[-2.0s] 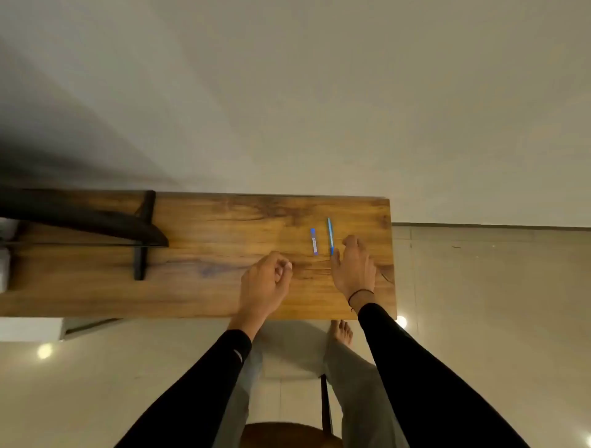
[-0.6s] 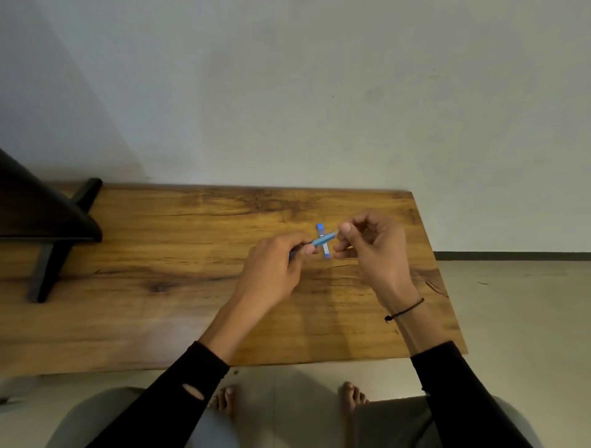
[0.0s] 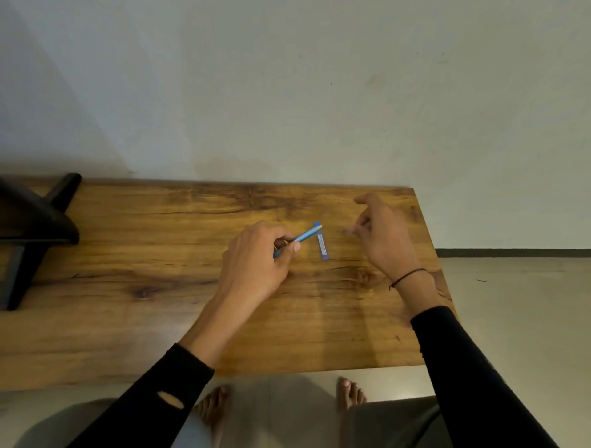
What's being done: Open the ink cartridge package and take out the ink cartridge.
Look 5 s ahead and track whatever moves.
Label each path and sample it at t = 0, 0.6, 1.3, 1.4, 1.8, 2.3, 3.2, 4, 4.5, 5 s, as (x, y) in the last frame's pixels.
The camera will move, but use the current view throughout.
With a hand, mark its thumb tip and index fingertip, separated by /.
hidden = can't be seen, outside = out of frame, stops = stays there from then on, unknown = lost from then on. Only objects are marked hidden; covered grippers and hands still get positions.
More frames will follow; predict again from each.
blue mechanical pen: (295, 241) (300, 237) (308, 242) (306, 243) (294, 247) (296, 260) stops
clear purple refill case with white label: (322, 245) (322, 245) (322, 245) (322, 245) (322, 245) (323, 230) (309, 247) (299, 220) (304, 217) (301, 235)
small blue refill case cap: (317, 224) (317, 224) (317, 224) (317, 224) (317, 224) (321, 215) (330, 223) (330, 240) (330, 251) (330, 251)
left hand: (297, 240)/(298, 234) (304, 240)/(303, 229) (308, 244)/(305, 237) (304, 247)/(300, 240) (302, 252)/(288, 234) (299, 219)/(300, 231) (316, 244)/(321, 253) (302, 216)/(300, 217) (213, 193)/(298, 192) (218, 202)/(313, 196)
right hand: (355, 225)/(356, 203) (329, 228)/(329, 228) (358, 224)/(361, 232) (336, 236)/(340, 243) (331, 240)/(338, 244) (320, 240)/(334, 252) (335, 214)/(334, 221) (314, 226)/(311, 232) (321, 210)/(319, 214) (314, 215)/(311, 221)

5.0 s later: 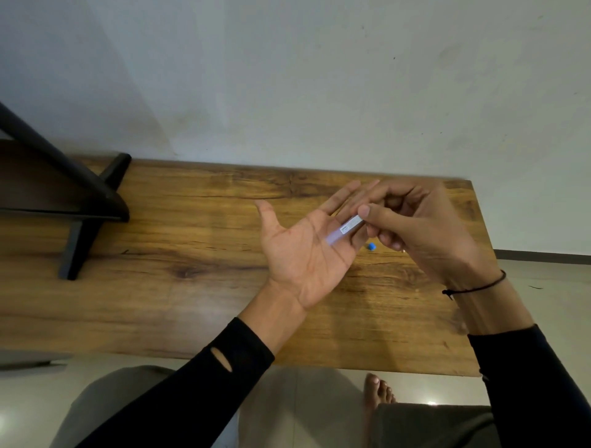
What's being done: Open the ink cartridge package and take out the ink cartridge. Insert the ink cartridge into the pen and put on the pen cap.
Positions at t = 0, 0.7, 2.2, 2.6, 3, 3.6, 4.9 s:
blue mechanical pen: (347, 257) (347, 257) (347, 257) (347, 257) (342, 230) (373, 198) (388, 155)
clear purple refill case with white label: (345, 228) (376, 198) (371, 271) stops
left hand: (260, 189)/(358, 187) (263, 186)/(362, 185) (264, 193)/(363, 202) (339, 209)/(324, 205) (333, 227)/(331, 224) (353, 211)/(355, 203) (348, 179)/(351, 170)
right hand: (361, 208)/(356, 213) (399, 180)/(397, 188) (346, 231)/(340, 240) (387, 183)/(388, 188) (391, 191)/(396, 192) (394, 187)/(394, 183) (397, 162)/(394, 151)

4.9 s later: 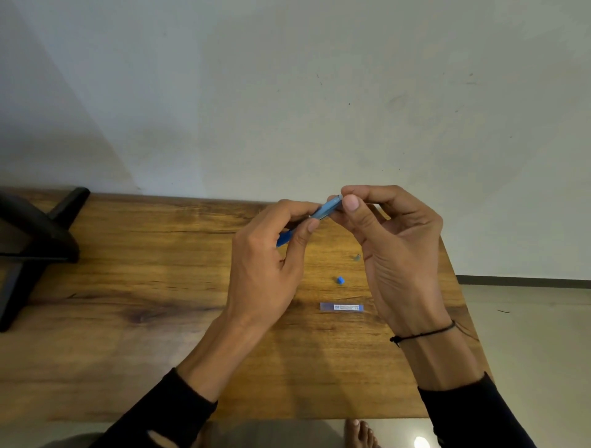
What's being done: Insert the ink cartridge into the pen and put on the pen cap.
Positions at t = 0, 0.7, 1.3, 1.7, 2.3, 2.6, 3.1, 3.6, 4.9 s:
blue mechanical pen: (309, 218) (306, 221) (300, 231) (309, 238) (223, 173) (252, 190) (281, 220) (300, 232) (289, 231)
translucent pen end cap: (356, 257) (356, 257) (356, 257) (356, 257) (356, 257) (356, 257) (352, 240) (345, 217) (327, 216)
tiny white eraser plug: hidden (372, 282) (354, 241) (343, 214) hidden hidden hidden (331, 221) hidden
left hand: (308, 218)/(311, 209) (307, 219)/(312, 208) (307, 228)/(312, 216) (316, 236)/(322, 225) (225, 182)/(223, 175) (258, 201)/(259, 192) (289, 223)/(294, 215) (303, 236)/(310, 224) (298, 235)/(300, 227)
right hand: (351, 203)/(349, 193) (378, 269)/(379, 269) (370, 281)/(363, 282) (390, 254)/(378, 256) (380, 237)/(374, 236) (371, 236)/(365, 233) (362, 249)/(355, 249) (342, 223)/(349, 201) (334, 281)/(339, 271)

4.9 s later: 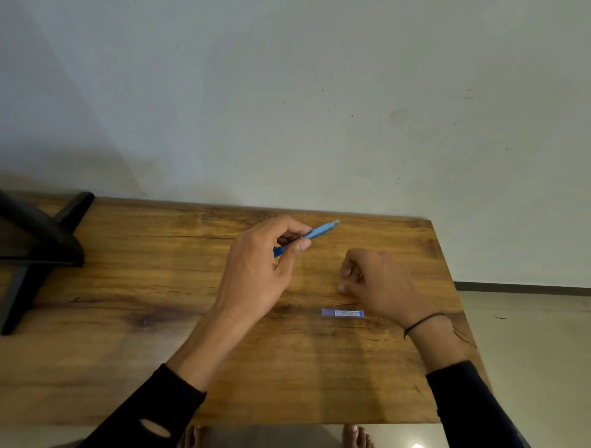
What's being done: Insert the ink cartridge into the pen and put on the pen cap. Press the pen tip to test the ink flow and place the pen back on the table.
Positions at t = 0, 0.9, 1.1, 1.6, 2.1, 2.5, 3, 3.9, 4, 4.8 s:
blue mechanical pen: (305, 238) (312, 280) (314, 290) (314, 290) (314, 290) hidden hidden (299, 286) (303, 278) (511, 188)
clear purple refill case with white label: (343, 313) (343, 313) (349, 316) (333, 268) (334, 271) (332, 278) (320, 278) (342, 296) stops
small blue refill case cap: hidden (367, 266) (369, 264) (354, 244) (345, 259) (341, 270) (328, 257) (341, 275) stops
translucent pen end cap: (336, 223) (324, 265) (322, 273) hidden hidden hidden hidden (319, 272) (322, 255) (536, 165)
left hand: (307, 241)/(309, 233) (334, 301)/(327, 277) (354, 314)/(348, 304) (335, 276)/(334, 274) (337, 280)/(339, 277) (338, 284)/(336, 281) (329, 272)/(328, 270) (295, 278)/(286, 276) (302, 271)/(294, 273) (272, 214)/(274, 222)
right hand: (340, 286)/(345, 277) (365, 271)/(369, 268) (366, 268)/(369, 265) (352, 248)/(352, 242) (347, 261)/(347, 258) (342, 266)/(345, 264) (328, 247)/(332, 246) (344, 277)/(341, 270) (342, 268)/(345, 262) (541, 154)/(499, 205)

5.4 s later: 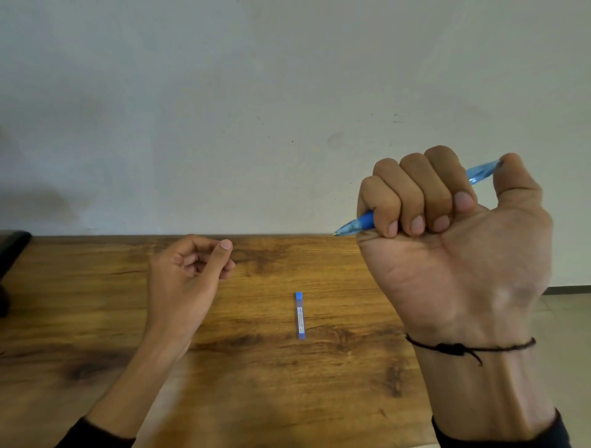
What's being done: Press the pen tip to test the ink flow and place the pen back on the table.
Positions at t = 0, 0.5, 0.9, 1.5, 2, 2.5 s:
blue mechanical pen: (420, 198) (421, 195) (405, 194) (366, 194) (328, 291) (319, 303)
translucent pen end cap: (499, 163) (502, 162) (483, 162) (412, 147) (315, 250) (313, 268)
left hand: (228, 243)/(230, 249) (230, 243)/(232, 246) (233, 240)/(234, 247) (250, 250)/(248, 247) (271, 282)/(274, 276) (269, 283)/(274, 280)
right hand: (494, 151)/(464, 213) (499, 151)/(467, 206) (478, 151)/(444, 203) (396, 156)/(375, 165) (311, 262)/(319, 262) (304, 279)/(315, 269)

